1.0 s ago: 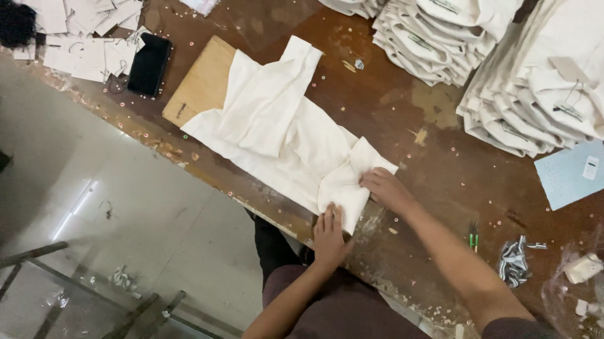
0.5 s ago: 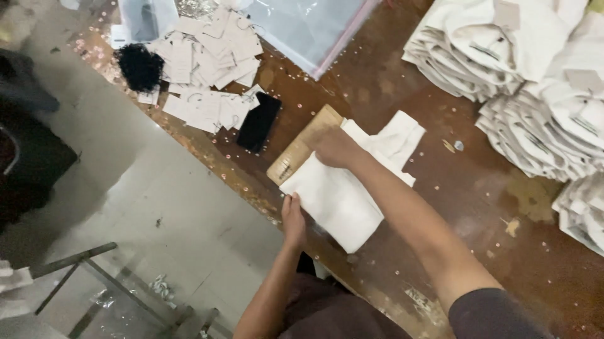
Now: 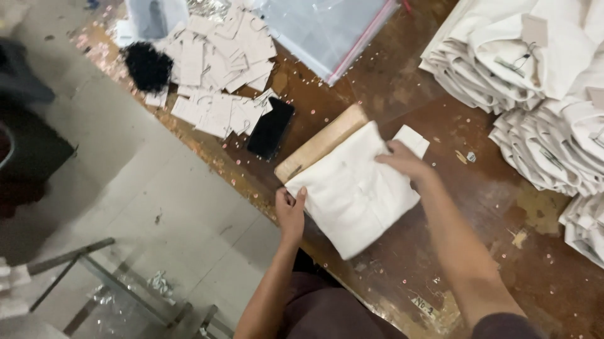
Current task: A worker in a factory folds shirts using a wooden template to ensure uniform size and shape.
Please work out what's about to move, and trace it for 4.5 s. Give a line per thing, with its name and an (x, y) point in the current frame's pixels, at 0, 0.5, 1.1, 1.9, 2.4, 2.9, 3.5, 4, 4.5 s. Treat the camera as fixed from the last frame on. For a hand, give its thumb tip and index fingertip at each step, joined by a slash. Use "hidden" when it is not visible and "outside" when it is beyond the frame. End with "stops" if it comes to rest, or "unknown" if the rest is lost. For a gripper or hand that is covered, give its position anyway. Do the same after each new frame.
white collared shirt: (353, 190) (358, 207) (366, 199) (328, 145) (329, 126) (344, 161) (354, 177) (345, 149) (344, 181)
wooden folding board: (326, 151) (381, 247) (394, 237) (475, 236) stops
paper hang tag with string: hidden hidden hidden hidden (264, 36) hidden hidden (371, 263) (373, 257)
left hand: (303, 195)/(294, 198) (333, 257)/(333, 256) (340, 238)/(323, 231) (270, 118)/(268, 118) (271, 49)/(268, 44) (322, 181)/(328, 179) (346, 247)/(350, 242) (340, 209)/(346, 197) (343, 236)/(342, 234)
right hand: (377, 162)/(382, 150) (400, 205)/(392, 197) (421, 277)/(420, 276) (290, 155)/(310, 133) (295, 143)/(309, 121) (325, 194)/(338, 171) (386, 258)/(379, 266) (374, 246)/(374, 240) (357, 244)/(352, 245)

